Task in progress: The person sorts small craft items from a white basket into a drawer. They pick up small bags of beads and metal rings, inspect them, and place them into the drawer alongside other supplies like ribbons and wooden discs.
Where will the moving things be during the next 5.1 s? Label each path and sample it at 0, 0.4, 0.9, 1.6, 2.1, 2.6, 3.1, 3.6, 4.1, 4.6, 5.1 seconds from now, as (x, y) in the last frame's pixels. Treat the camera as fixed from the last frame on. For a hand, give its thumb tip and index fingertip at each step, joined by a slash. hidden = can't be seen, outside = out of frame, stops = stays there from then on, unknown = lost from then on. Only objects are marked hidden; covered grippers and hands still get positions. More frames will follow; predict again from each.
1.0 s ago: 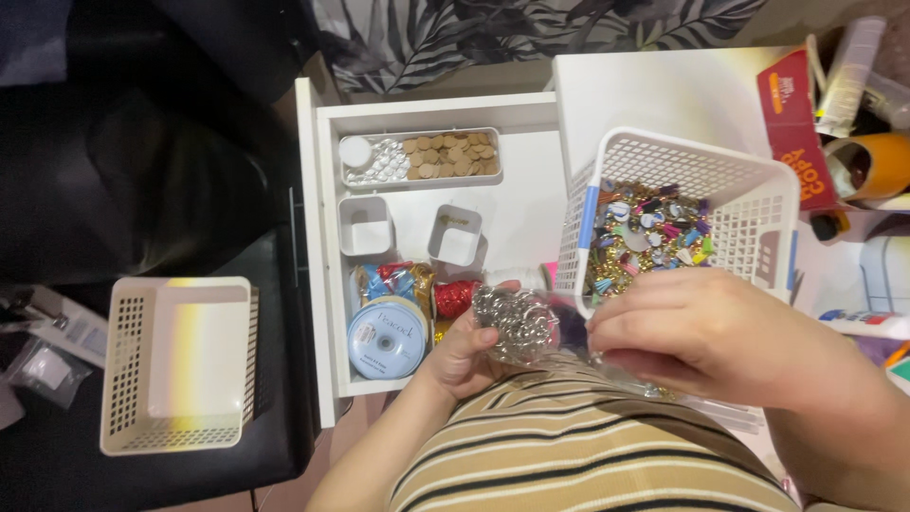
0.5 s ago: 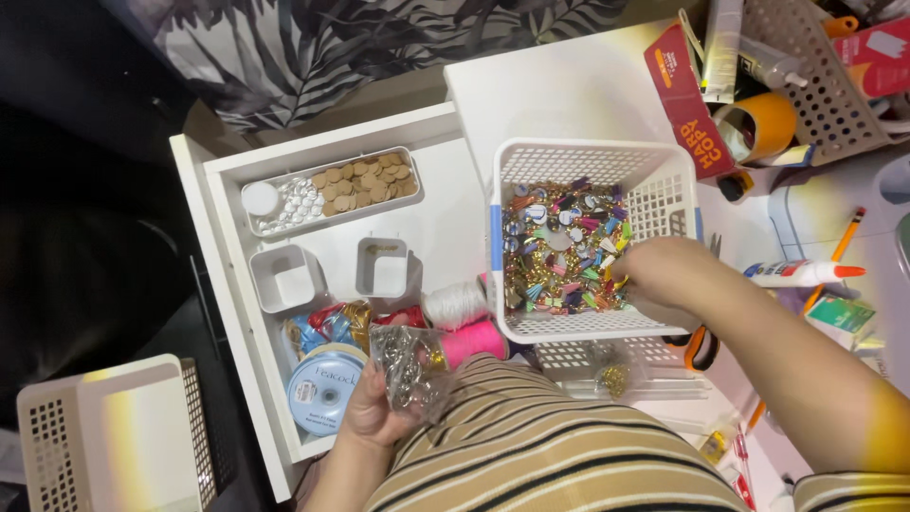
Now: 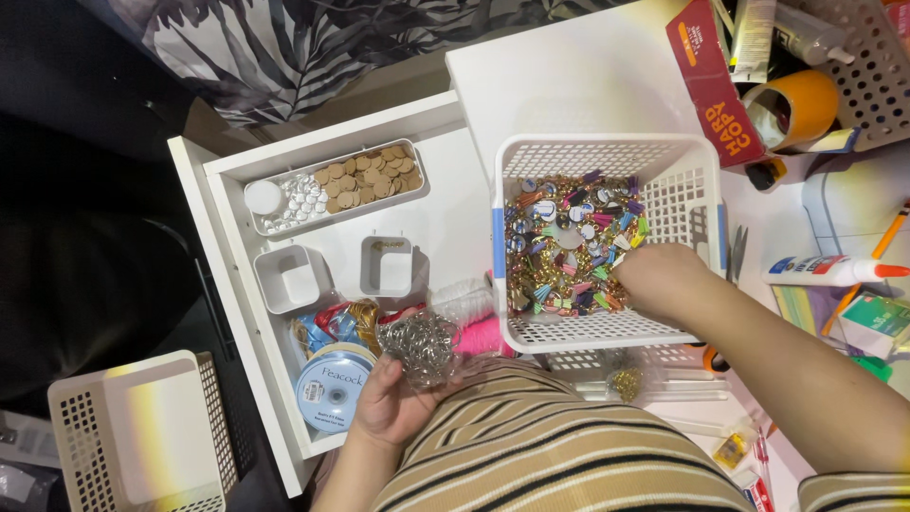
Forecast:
clear bag of silver metal rings: (421, 346) (419, 345) (413, 351) (405, 358) (414, 348) (418, 370) (387, 385) (403, 371) (376, 359) (362, 356) (361, 360)
left hand: (399, 368)/(413, 314) (403, 371)/(414, 316) (397, 375)/(406, 318) (390, 382)/(404, 333) (418, 377)/(421, 324) (402, 399)/(432, 339) (365, 403)/(386, 347) (383, 391)/(398, 347) (348, 387)/(360, 349) (338, 390)/(347, 348) (337, 393)/(346, 353)
right hand: (647, 287)/(634, 290) (586, 295)/(564, 300) (574, 304)/(572, 307) (552, 307)/(562, 304) (538, 348)/(538, 335) (494, 395)/(484, 381) (512, 276)/(515, 267) (561, 272)/(561, 263) (538, 299)/(529, 300) (547, 283)/(547, 285) (549, 268)/(539, 256)

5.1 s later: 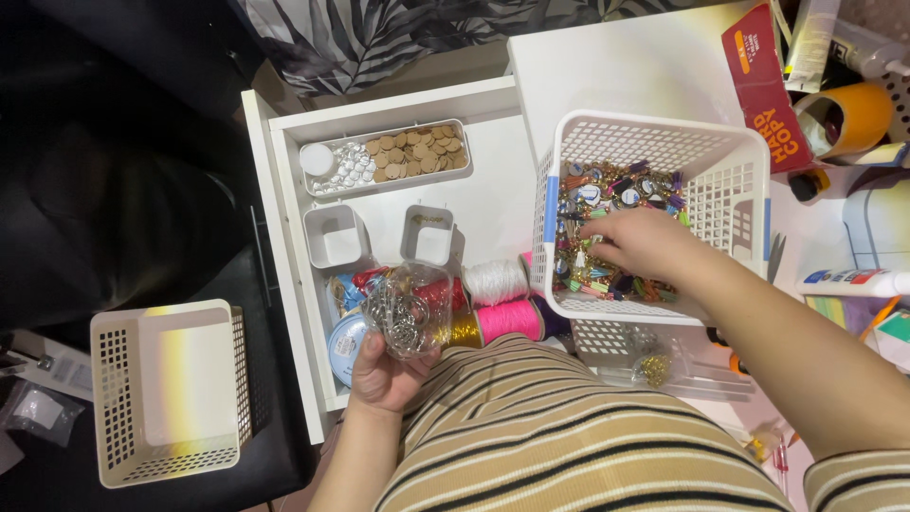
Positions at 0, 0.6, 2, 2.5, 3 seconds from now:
clear bag of silver metal rings: (407, 309) (415, 337) (338, 421) (291, 418) (297, 422)
small square white cup with gold bits: (428, 235) (428, 235) (426, 234) (390, 232) (390, 232)
left hand: (383, 336)/(393, 301) (410, 362)/(410, 310) (310, 447)/(337, 392) (265, 439)/(293, 394) (270, 444)/(293, 403)
right hand: (594, 243)/(584, 234) (615, 228)/(622, 227) (449, 258)/(456, 235) (455, 257)/(458, 263) (434, 239)/(437, 240)

